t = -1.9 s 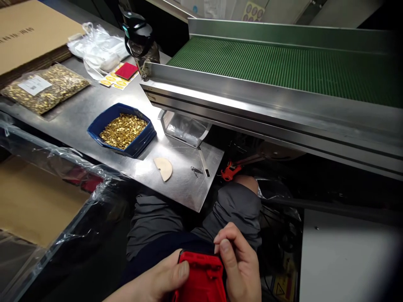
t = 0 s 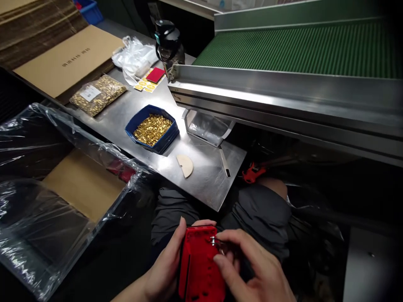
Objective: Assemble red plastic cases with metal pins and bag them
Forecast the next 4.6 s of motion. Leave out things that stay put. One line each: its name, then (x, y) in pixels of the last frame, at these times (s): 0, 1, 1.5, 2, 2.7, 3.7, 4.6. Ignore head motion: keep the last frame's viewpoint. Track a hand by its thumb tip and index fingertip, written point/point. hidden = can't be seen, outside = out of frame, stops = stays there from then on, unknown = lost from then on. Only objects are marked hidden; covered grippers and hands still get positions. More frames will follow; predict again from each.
red and black plastic case: (201, 267) (204, 277) (204, 285) (210, 279) (199, 284) (206, 283) (203, 269)
small metal nail clipper: (218, 243) (209, 247) (208, 247) (234, 239) (202, 259) (220, 249) (235, 210)
left hand: (186, 219)/(214, 224) (196, 224)/(220, 230) (201, 227)/(223, 236) (198, 225)/(222, 232) (196, 238)/(218, 236) (194, 232)/(215, 233) (189, 223)/(210, 224)
right hand: (220, 254)/(217, 237) (215, 263)/(208, 245) (215, 256)/(206, 247) (235, 247)/(233, 235) (206, 273)/(202, 257) (225, 261)/(219, 251) (235, 217)/(233, 210)

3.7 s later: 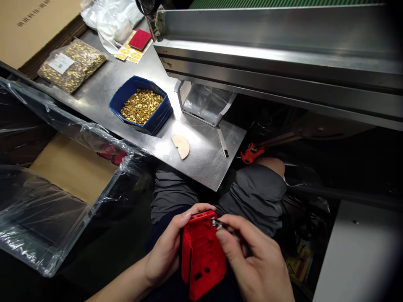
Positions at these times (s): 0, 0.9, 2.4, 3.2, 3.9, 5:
red and black plastic case: (204, 255) (202, 243) (198, 279) (203, 267) (202, 267) (193, 236)
small metal nail clipper: (219, 224) (233, 188) (200, 234) (203, 250) (202, 248) (206, 158)
left hand: (191, 209)/(213, 209) (186, 201)/(208, 202) (197, 211)/(212, 250) (185, 226)/(217, 216) (186, 225)/(214, 213) (168, 204)/(193, 200)
right hand: (224, 235)/(218, 226) (234, 194)/(232, 188) (214, 246)/(203, 232) (207, 260)/(200, 250) (204, 256)/(197, 249) (208, 159)/(209, 156)

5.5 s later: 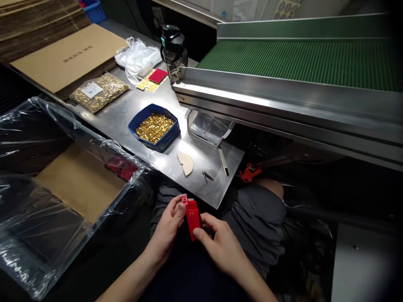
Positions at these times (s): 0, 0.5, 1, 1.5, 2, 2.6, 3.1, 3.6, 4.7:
red and black plastic case: (192, 218) (189, 228) (191, 233) (193, 252) (195, 256) (193, 231) (169, 267) (166, 242) (191, 256)
beige half-round pad: (186, 164) (186, 164) (186, 164) (186, 164) (186, 164) (186, 164) (186, 164) (180, 162) (235, 244)
left hand: (182, 199)/(186, 196) (180, 199)/(196, 198) (180, 200)/(199, 200) (180, 204)/(206, 211) (180, 206)/(208, 214) (169, 200)/(188, 197) (152, 230)/(181, 225) (141, 234)/(159, 211) (192, 215)/(204, 217)
right hand: (195, 231)/(192, 227) (185, 262)/(184, 244) (220, 233)/(211, 226) (228, 222)/(222, 215) (227, 223)/(220, 217) (196, 241)/(190, 233) (194, 194)/(195, 202) (180, 164)/(184, 160) (231, 251)/(226, 240)

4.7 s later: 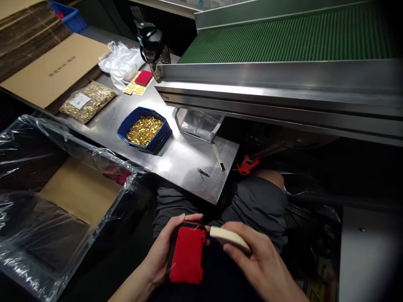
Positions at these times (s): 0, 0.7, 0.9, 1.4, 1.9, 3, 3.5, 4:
red and black plastic case: (187, 254) (190, 263) (189, 264) (190, 262) (192, 260) (188, 273) (192, 274) (192, 276)
beige half-round pad: (229, 238) (197, 275) (203, 271) (205, 261) (217, 287) (212, 299) (219, 294) (222, 301)
left hand: (185, 214)/(199, 215) (192, 216)/(205, 230) (193, 217)/(206, 233) (194, 217)/(207, 233) (194, 216)/(207, 229) (197, 223)/(209, 239) (198, 225)/(210, 240) (199, 225)/(212, 242)
right hand: (224, 246)/(219, 235) (205, 281)/(208, 278) (205, 278)/(207, 277) (208, 277)/(211, 279) (227, 301)/(226, 299) outside outside outside

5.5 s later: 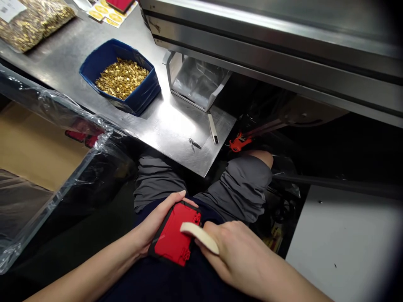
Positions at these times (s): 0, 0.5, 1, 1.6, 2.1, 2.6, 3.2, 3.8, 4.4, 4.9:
red and black plastic case: (176, 233) (180, 232) (175, 235) (146, 216) (152, 199) (154, 207) (154, 202) (152, 211) (152, 206) (175, 148)
beige half-round pad: (200, 236) (186, 255) (217, 211) (162, 116) stops
orange air blow gun: (239, 143) (239, 143) (239, 143) (239, 143) (234, 148) (191, 221) (197, 202) (235, 161) (237, 143) (239, 142)
left hand: (186, 192)/(196, 207) (189, 194)/(197, 207) (177, 190)/(189, 203) (134, 193)/(155, 185) (137, 183)/(154, 176) (142, 195)/(151, 184) (155, 216)/(151, 176) (142, 190)/(158, 186) (138, 186)/(156, 183) (168, 130)/(170, 128)
right hand: (203, 255)/(211, 260) (202, 269)/(209, 268) (210, 217)/(215, 222) (203, 138)/(204, 137) (239, 150)/(234, 143) (203, 222)/(204, 215) (201, 216)/(210, 210) (243, 158)/(235, 148) (244, 148)/(249, 141) (202, 112)/(198, 114)

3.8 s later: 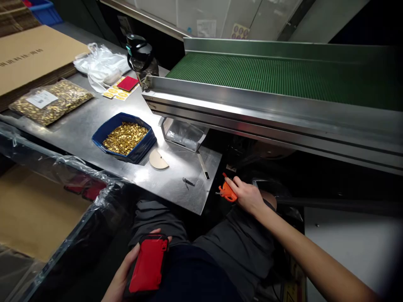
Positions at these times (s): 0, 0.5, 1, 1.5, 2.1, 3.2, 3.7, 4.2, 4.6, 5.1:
red and black plastic case: (148, 264) (148, 258) (170, 188) (166, 184) (166, 182) (166, 182) (168, 183) (161, 247) (176, 231) (173, 235)
orange air blow gun: (227, 192) (227, 173) stops
small clear plastic bag: hidden hidden hidden hidden (222, 234) (210, 228) (144, 236) (155, 238) (166, 228) (169, 233)
left hand: (139, 240)/(155, 232) (136, 236)/(153, 229) (163, 176)/(165, 172) (151, 182)/(154, 173) (217, 228)/(219, 219) (198, 223)/(193, 229) (141, 241)/(129, 260) (145, 233)/(143, 252) (149, 238)/(155, 238) (175, 256)/(183, 256)
right hand: (233, 189)/(225, 180) (234, 177)/(236, 171) (190, 158)/(187, 158) (169, 133)/(175, 132) (235, 207)/(223, 217) (222, 235)/(221, 238) (168, 187)/(162, 192) (174, 259)/(167, 259) (178, 237)/(179, 243) (175, 244)/(175, 245)

